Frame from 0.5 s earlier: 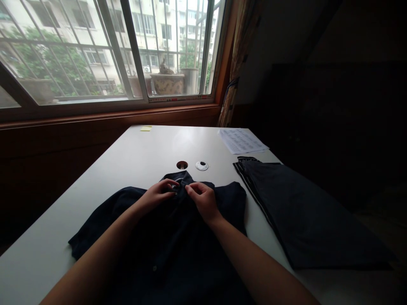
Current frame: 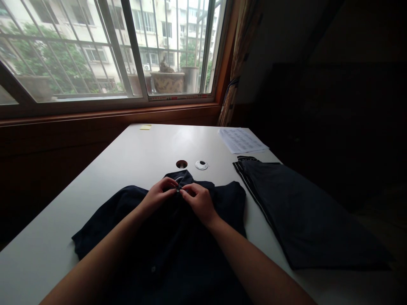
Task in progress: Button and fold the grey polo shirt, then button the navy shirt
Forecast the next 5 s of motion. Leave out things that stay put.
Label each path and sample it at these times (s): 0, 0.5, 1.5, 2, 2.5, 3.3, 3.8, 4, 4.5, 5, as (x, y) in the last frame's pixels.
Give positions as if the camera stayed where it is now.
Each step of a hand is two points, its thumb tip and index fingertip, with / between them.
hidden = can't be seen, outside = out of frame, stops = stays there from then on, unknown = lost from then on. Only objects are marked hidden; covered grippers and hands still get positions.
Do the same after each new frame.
left hand: (178, 190)/(178, 185) (177, 190)/(176, 189) (177, 195)/(180, 191) (178, 192)/(179, 190) (178, 193)/(179, 190) (179, 194)/(180, 189) (178, 194)/(178, 192) stops

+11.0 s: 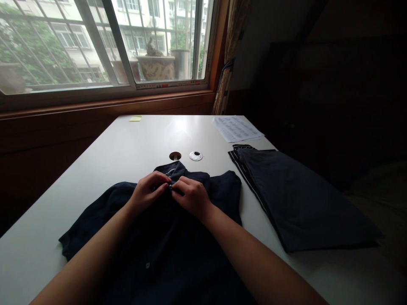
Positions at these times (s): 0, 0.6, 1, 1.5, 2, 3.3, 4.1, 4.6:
left hand: (168, 186)/(170, 182) (165, 187)/(169, 179) (166, 188)/(169, 179) (166, 184)/(168, 186) (165, 183)/(168, 185) (166, 182)/(168, 184) (160, 175)/(161, 178) (159, 175)/(159, 176)
right hand: (173, 190)/(173, 191) (178, 184)/(175, 179) (176, 186)/(170, 182) (177, 184)/(174, 184) (173, 188)/(170, 186) (174, 187)/(171, 182) (179, 199)/(181, 192) (174, 193)/(173, 193)

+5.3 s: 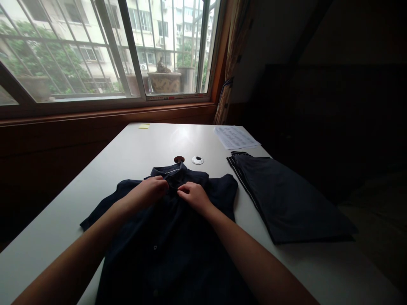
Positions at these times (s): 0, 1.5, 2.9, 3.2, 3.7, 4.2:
left hand: (165, 190)/(169, 191) (168, 195)/(170, 196) stops

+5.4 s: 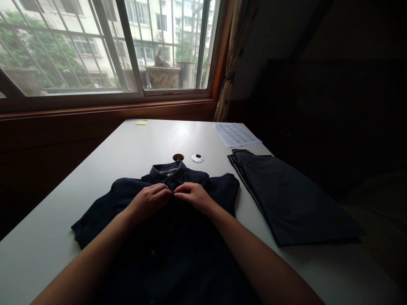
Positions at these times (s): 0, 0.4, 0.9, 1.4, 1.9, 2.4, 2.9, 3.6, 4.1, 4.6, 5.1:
left hand: (170, 197)/(172, 197) (170, 197)/(175, 196) (169, 197)/(173, 197) (169, 197)/(172, 196) (170, 196)/(173, 197) (172, 196)/(171, 195) (171, 196)/(170, 194) (171, 195)/(169, 193) (172, 195)/(167, 194) (172, 195)/(165, 195) (172, 195)/(161, 195)

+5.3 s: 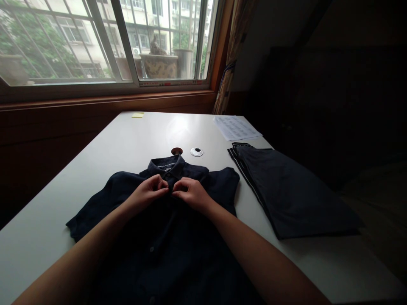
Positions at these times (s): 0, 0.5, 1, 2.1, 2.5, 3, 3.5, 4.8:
left hand: (170, 190)/(158, 190) (169, 188)/(159, 189) (170, 189)/(160, 190) (170, 189)/(160, 190) (170, 189)/(160, 190) (170, 189)/(160, 190) (170, 190)/(162, 191) (169, 191)/(168, 189)

